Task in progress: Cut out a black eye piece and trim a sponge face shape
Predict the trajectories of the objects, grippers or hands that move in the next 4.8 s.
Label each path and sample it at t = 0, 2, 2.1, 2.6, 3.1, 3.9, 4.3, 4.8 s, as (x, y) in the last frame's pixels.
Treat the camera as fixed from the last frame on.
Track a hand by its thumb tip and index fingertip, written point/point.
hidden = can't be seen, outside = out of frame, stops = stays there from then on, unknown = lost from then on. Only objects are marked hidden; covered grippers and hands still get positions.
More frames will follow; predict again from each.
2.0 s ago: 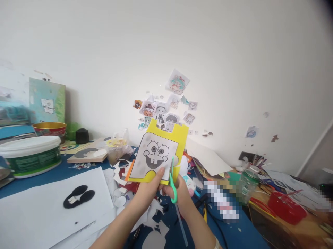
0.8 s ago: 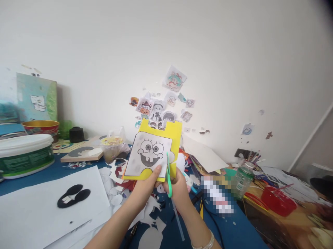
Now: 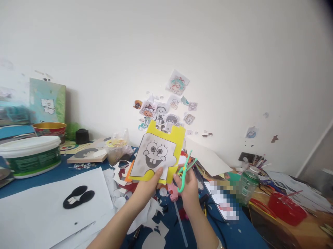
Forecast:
green scissors: (185, 171) (185, 171) (185, 171) (185, 171) (195, 168) (193, 170) (197, 169) (199, 168)
SpongeBob face paper template: hidden (162, 161) (162, 161) (163, 162) (163, 162) (164, 162) (167, 161) (170, 163)
yellow notched sheet: hidden (167, 155) (169, 155) (171, 156) (169, 157) (169, 158) (173, 157) (174, 159)
right hand: (174, 174)/(179, 166) (175, 173)/(177, 164) (175, 174)/(178, 165) (174, 176)/(177, 166) (186, 167)/(189, 164) (183, 169)/(188, 165) (186, 168)/(191, 163) (187, 168)/(193, 163)

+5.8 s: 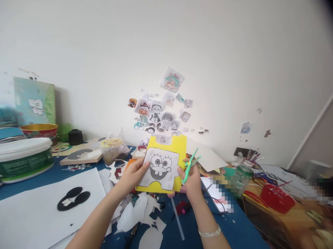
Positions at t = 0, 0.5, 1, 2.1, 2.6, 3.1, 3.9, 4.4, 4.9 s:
green scissors: (189, 166) (193, 165) (195, 165) (197, 163) (196, 164) (193, 165) stops
SpongeBob face paper template: (160, 167) (164, 174) (166, 169) (164, 164) (162, 166) (162, 165) (161, 162) stops
yellow notched sheet: (163, 163) (166, 170) (169, 164) (167, 159) (168, 162) (167, 162) (164, 158) stops
left hand: (155, 162)/(154, 159) (152, 164)/(159, 164) (160, 174)/(164, 177) (159, 166)/(159, 166) (158, 167)/(157, 167) (159, 167)/(156, 166) (157, 165)/(155, 164) (158, 167)/(156, 162) (157, 165)/(158, 166)
right hand: (178, 168)/(184, 163) (182, 166)/(187, 161) (185, 164)/(190, 159) (187, 163)/(189, 159) (187, 165)/(188, 160) (183, 167)/(185, 160) (180, 169)/(185, 156) (181, 167)/(187, 156) (183, 165)/(187, 156)

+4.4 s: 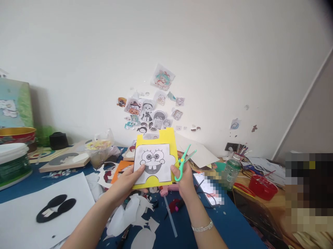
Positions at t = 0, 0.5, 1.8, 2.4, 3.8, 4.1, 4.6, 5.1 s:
green scissors: (182, 163) (184, 163) (166, 176) (184, 164) (171, 171) (180, 165) (183, 165) (185, 163)
SpongeBob face paper template: (153, 163) (154, 162) (148, 195) hidden (135, 192) (157, 173) (155, 173) (140, 166)
yellow notched sheet: (156, 158) (157, 157) (142, 179) (134, 166) (137, 179) (162, 164) (161, 151) (154, 149)
left hand: (149, 167)/(147, 162) (147, 166)/(149, 166) (154, 181)/(155, 173) (142, 167)/(143, 173) (150, 176)/(149, 174) (163, 165)/(161, 144) (162, 166)/(159, 166) (149, 164)/(138, 160)
right hand: (172, 166)/(178, 154) (174, 164)/(178, 154) (159, 182)/(156, 171) (175, 166)/(176, 161) (163, 177)/(164, 170) (169, 168)/(174, 164) (175, 167)/(177, 161) (176, 163)/(178, 159)

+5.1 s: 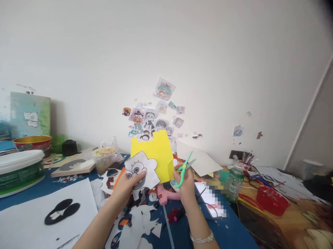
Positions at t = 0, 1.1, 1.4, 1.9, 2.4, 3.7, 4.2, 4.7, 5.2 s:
green scissors: (183, 170) (173, 185) (173, 186) (174, 192) (172, 186) (170, 178) (170, 178) (178, 170) (178, 172)
SpongeBob face paper template: (140, 173) (140, 174) (141, 176) (142, 179) (141, 177) (141, 175) (141, 175) (139, 174) (144, 178)
yellow notched sheet: (154, 156) (155, 157) (157, 158) (159, 162) (156, 161) (155, 158) (153, 157) (151, 155) (157, 160)
right hand: (174, 171)/(177, 167) (165, 193)/(158, 190) (177, 190)/(163, 190) (187, 196)/(167, 204) (179, 188)/(167, 195) (162, 184)/(160, 182) (163, 182)/(162, 184) (173, 169)/(170, 170) (169, 174)/(172, 169)

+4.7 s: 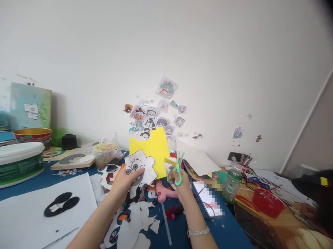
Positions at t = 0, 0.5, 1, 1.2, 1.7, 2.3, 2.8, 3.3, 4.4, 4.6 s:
SpongeBob face paper template: (139, 171) (144, 175) (141, 172) (147, 177) (151, 184) (148, 180) (151, 181) (150, 179) (159, 174) (157, 173)
yellow notched sheet: (151, 152) (157, 158) (154, 155) (160, 164) (160, 171) (160, 176) (154, 174) (152, 173) (159, 169) (158, 167)
left hand: (147, 166)/(138, 165) (153, 170)/(143, 168) (148, 168)/(139, 166) (155, 175)/(148, 170) (150, 172)/(143, 153) (144, 168)/(141, 158) (146, 168)/(141, 169) (143, 168)/(133, 167) (150, 168)/(149, 168) (148, 167)/(147, 166)
right hand: (173, 168)/(170, 169) (169, 172)/(172, 168) (170, 171)/(174, 166) (175, 168)/(176, 165) (172, 175)/(172, 169) (171, 173)/(173, 168) (169, 170)/(173, 167) (166, 171)/(170, 165) (177, 167)/(179, 163) (177, 167)/(178, 164)

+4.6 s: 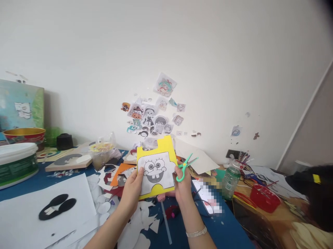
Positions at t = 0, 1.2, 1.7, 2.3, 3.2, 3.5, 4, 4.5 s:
green scissors: (184, 167) (185, 168) (181, 168) (186, 169) (165, 182) stops
SpongeBob face paper template: (156, 172) (158, 175) (156, 177) (169, 164) (136, 154) (140, 158) (138, 155) (140, 158)
yellow notched sheet: (157, 167) (158, 170) (159, 170) (173, 162) (145, 155) (148, 158) (144, 156) (147, 159)
left hand: (147, 167)/(146, 166) (154, 170)/(149, 168) (154, 169)/(149, 169) (166, 209)/(173, 182) (141, 165)/(140, 165) (145, 168)/(144, 172) (141, 167)/(141, 173) (144, 170)/(143, 171)
right hand: (176, 166)/(177, 163) (176, 167)/(179, 163) (172, 170)/(174, 161) (177, 166)/(180, 161) (158, 191)/(157, 182) (159, 189)/(157, 179) stops

